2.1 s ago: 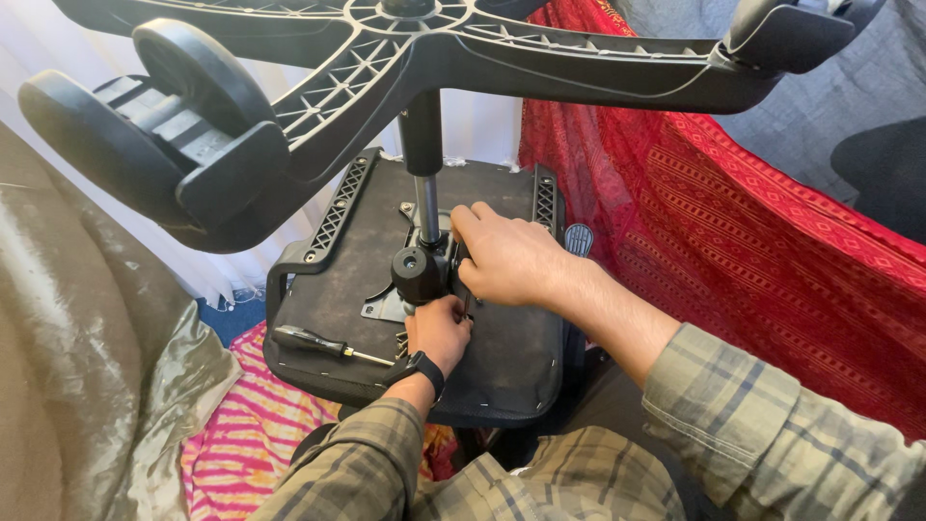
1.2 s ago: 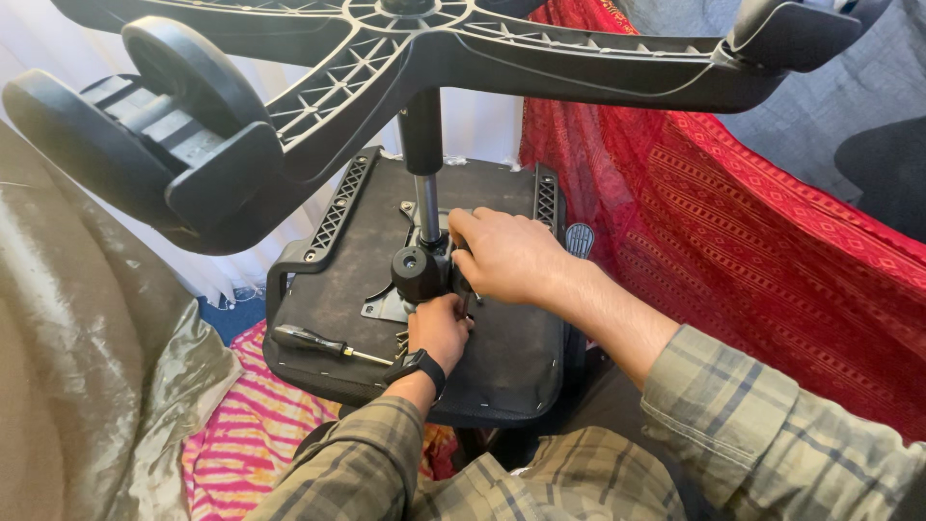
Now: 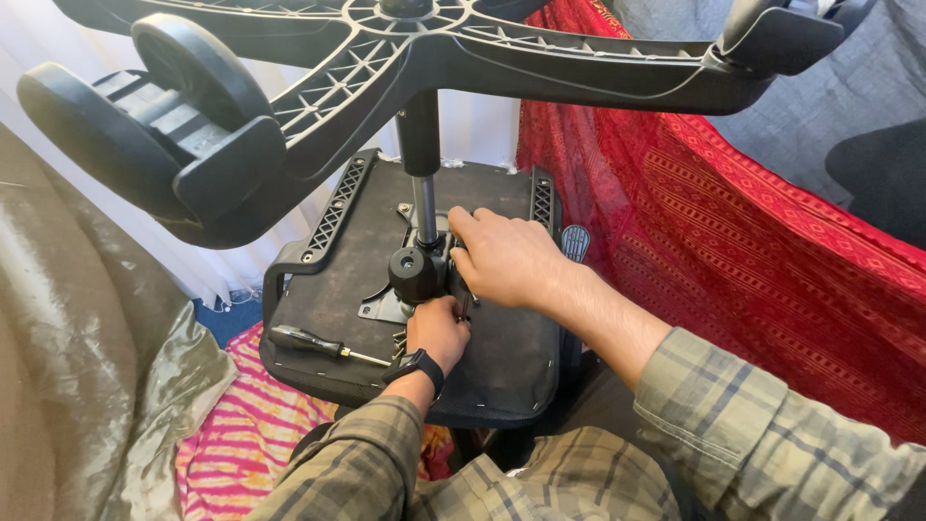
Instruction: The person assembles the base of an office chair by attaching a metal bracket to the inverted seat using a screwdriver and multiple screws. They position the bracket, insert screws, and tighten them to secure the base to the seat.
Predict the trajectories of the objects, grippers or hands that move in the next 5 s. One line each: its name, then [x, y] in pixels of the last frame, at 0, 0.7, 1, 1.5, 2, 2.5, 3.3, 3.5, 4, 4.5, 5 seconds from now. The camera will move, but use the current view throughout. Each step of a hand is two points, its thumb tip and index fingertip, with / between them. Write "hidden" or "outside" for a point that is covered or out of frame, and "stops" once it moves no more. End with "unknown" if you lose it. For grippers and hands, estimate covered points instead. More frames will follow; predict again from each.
right hand: [454, 251]/[463, 233] [451, 254]/[458, 235] [451, 261]/[469, 250] [463, 246]/[473, 227] [461, 253]/[473, 233] [453, 246]/[483, 242] [452, 256]/[473, 233] [440, 248]/[472, 243] [440, 255]/[472, 249] [455, 245]/[486, 235] [453, 250]/[470, 233]

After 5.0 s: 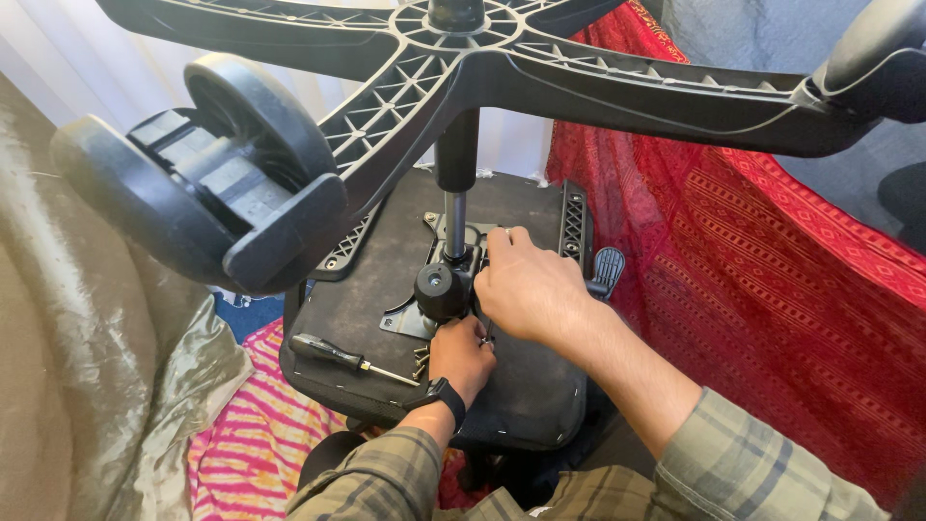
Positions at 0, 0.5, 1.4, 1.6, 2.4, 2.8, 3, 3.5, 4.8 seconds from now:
right hand: [483, 266]/[501, 248] [469, 285]/[483, 257] [471, 279]/[487, 262] [477, 272]/[504, 265] [475, 272]/[499, 272] [471, 267]/[494, 267] [478, 279]/[495, 259] [485, 284]/[490, 257] [479, 291]/[493, 259]

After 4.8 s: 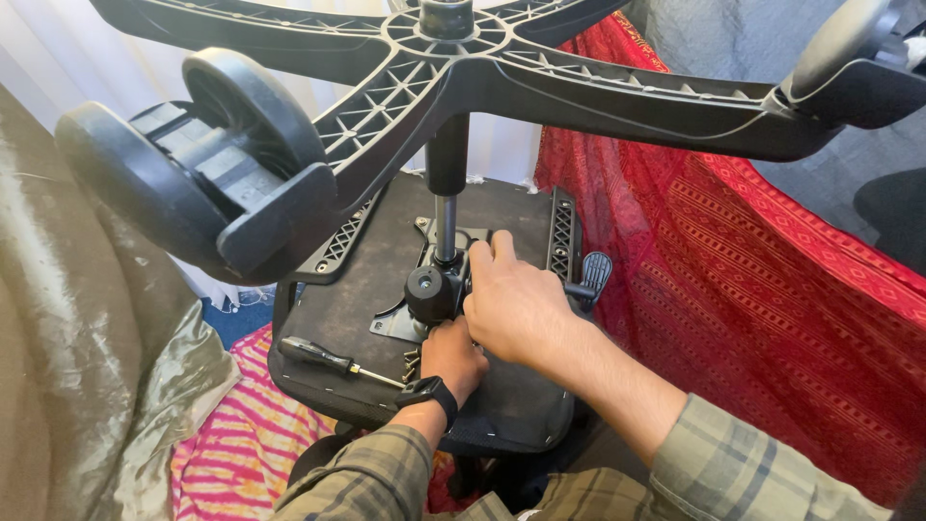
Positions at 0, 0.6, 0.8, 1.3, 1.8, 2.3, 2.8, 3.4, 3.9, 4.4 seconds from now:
black-handled screwdriver: hidden hidden hidden [467, 286] [467, 293] hidden hidden [471, 306] [480, 300] [487, 294]
left hand: [475, 346]/[470, 333] [479, 345]/[475, 327] [495, 341]/[480, 333] [475, 343]/[473, 328] [469, 346]/[467, 340] [472, 346]/[470, 338] [472, 345]/[472, 337] [470, 350]/[469, 340] stops
right hand: [471, 295]/[484, 264] [452, 298]/[466, 272] [452, 294]/[475, 271] [467, 292]/[486, 265] [468, 293]/[482, 265] [462, 296]/[476, 271] [460, 293]/[476, 276] [465, 280]/[489, 266] [466, 305]/[484, 284] [490, 279]/[524, 268]

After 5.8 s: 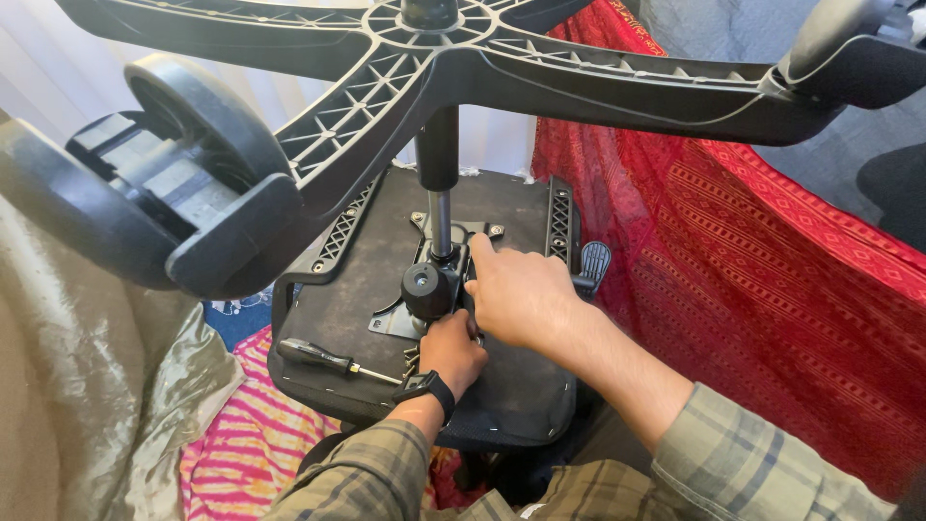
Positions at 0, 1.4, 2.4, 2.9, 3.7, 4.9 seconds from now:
right hand: [471, 288]/[490, 258] [459, 287]/[477, 271] [460, 278]/[479, 250] [464, 274]/[482, 254] [460, 292]/[472, 267] [454, 301]/[469, 277]

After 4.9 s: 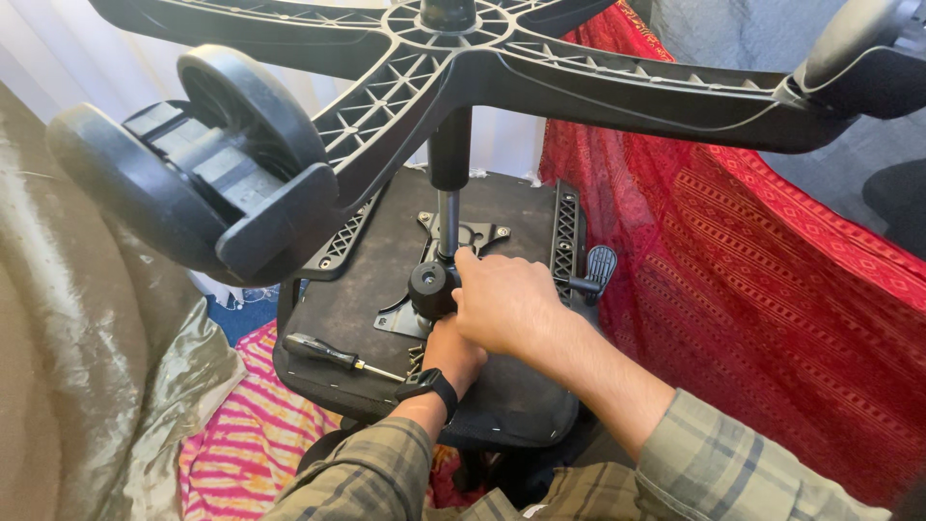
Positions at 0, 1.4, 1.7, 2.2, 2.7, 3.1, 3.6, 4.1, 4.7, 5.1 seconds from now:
right hand: [461, 300]/[476, 276] [471, 281]/[486, 255] [456, 276]/[482, 267] [465, 272]/[489, 264] [465, 274]/[490, 265] [472, 279]/[496, 264] [465, 272]/[496, 262] [484, 266]/[512, 250] [486, 266]/[505, 252] [474, 279]/[497, 258]

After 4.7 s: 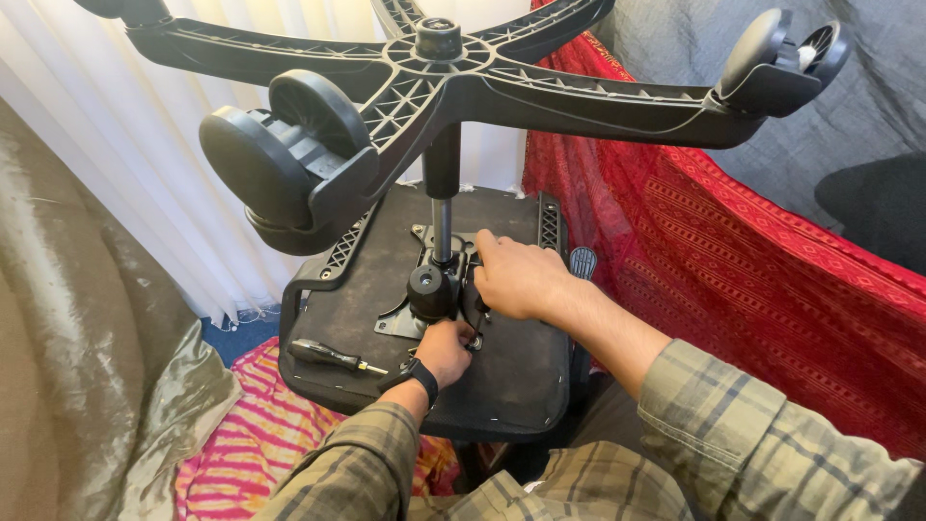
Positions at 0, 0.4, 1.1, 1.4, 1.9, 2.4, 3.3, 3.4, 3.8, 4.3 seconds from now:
black-handled screwdriver: [475, 295] [474, 305] [525, 295] [546, 308] [525, 370] [520, 357] [512, 300] [509, 301] [498, 296] [496, 300]
left hand: [462, 350]/[471, 333] [461, 344]/[469, 331] [367, 324]/[375, 320] [390, 331]/[397, 328] [393, 336]/[395, 326] [394, 339]/[390, 304] [389, 343]/[391, 305] [390, 340]/[392, 305] [423, 342]/[416, 331] [464, 350]/[473, 336]
right hand: [476, 268]/[493, 255] [466, 280]/[486, 261] [543, 266]/[553, 272] [574, 307]/[561, 313] [515, 397]/[517, 394] [515, 373]/[514, 371] [512, 303]/[519, 275] [507, 304]/[512, 277] [498, 298]/[500, 271] [498, 298]/[502, 272]

